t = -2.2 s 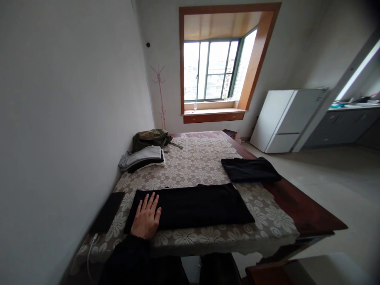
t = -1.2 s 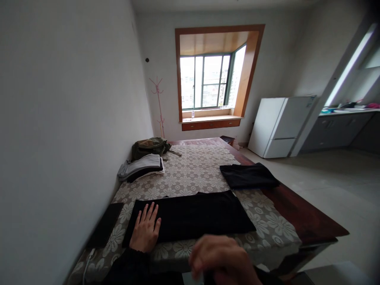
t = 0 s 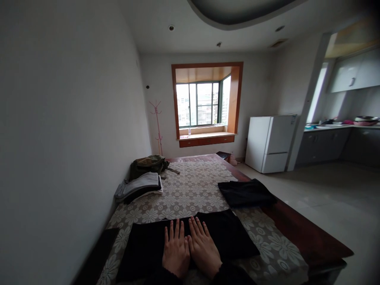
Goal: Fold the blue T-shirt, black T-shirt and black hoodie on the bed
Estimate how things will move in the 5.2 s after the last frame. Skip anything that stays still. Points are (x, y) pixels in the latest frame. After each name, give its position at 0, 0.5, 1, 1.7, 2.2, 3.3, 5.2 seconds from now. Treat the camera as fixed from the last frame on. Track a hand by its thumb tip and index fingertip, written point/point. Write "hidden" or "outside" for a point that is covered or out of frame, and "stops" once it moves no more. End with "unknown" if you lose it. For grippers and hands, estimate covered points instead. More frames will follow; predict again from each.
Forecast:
left hand: (185, 240)/(184, 222) (185, 237)/(184, 222) (184, 236)/(184, 222) (184, 235)/(183, 222) (185, 237)/(184, 222) (136, 257)/(129, 241) unknown
right hand: (190, 238)/(187, 222) (190, 237)/(187, 222) (191, 237)/(186, 222) (192, 236)/(186, 222) (191, 237)/(186, 222) (220, 229)/(219, 215) (220, 227)/(212, 217)

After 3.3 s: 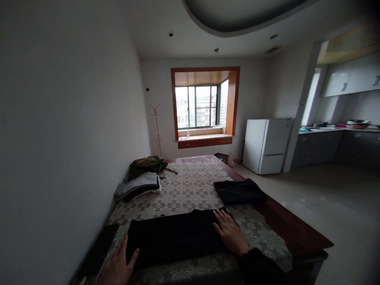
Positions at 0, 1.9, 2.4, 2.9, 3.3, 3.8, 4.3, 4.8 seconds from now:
black T-shirt: (181, 234) hidden (177, 232) (188, 230) (196, 233) (198, 233) stops
right hand: (214, 224)/(213, 212) (212, 220)/(206, 212) (207, 221)/(198, 217) unknown

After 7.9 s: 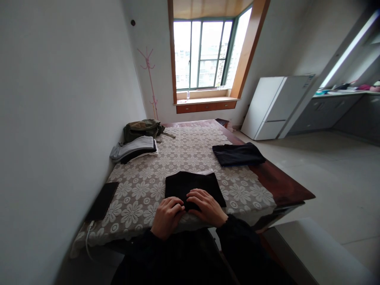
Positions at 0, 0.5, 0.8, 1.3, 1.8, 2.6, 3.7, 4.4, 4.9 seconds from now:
left hand: (184, 211)/(185, 213) (184, 210)/(185, 214) (185, 209)/(186, 214) (180, 210)/(179, 216) (168, 212)/(167, 216) (165, 213)/(165, 217) (182, 191)/(179, 179) stops
right hand: (189, 211)/(186, 204) (189, 210)/(188, 207) (189, 211)/(188, 208) (189, 211)/(189, 207) (189, 211)/(189, 207) (189, 210)/(189, 207) (185, 190)/(184, 179) (185, 191)/(184, 179) (184, 188)/(185, 176)

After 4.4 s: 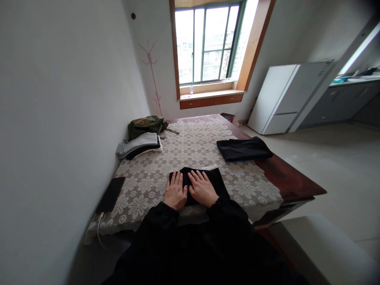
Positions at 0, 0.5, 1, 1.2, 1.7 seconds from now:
left hand: (185, 187)/(182, 174) (185, 187)/(182, 174) (182, 187)/(174, 174) (175, 189)/(166, 179) (169, 182)/(170, 173)

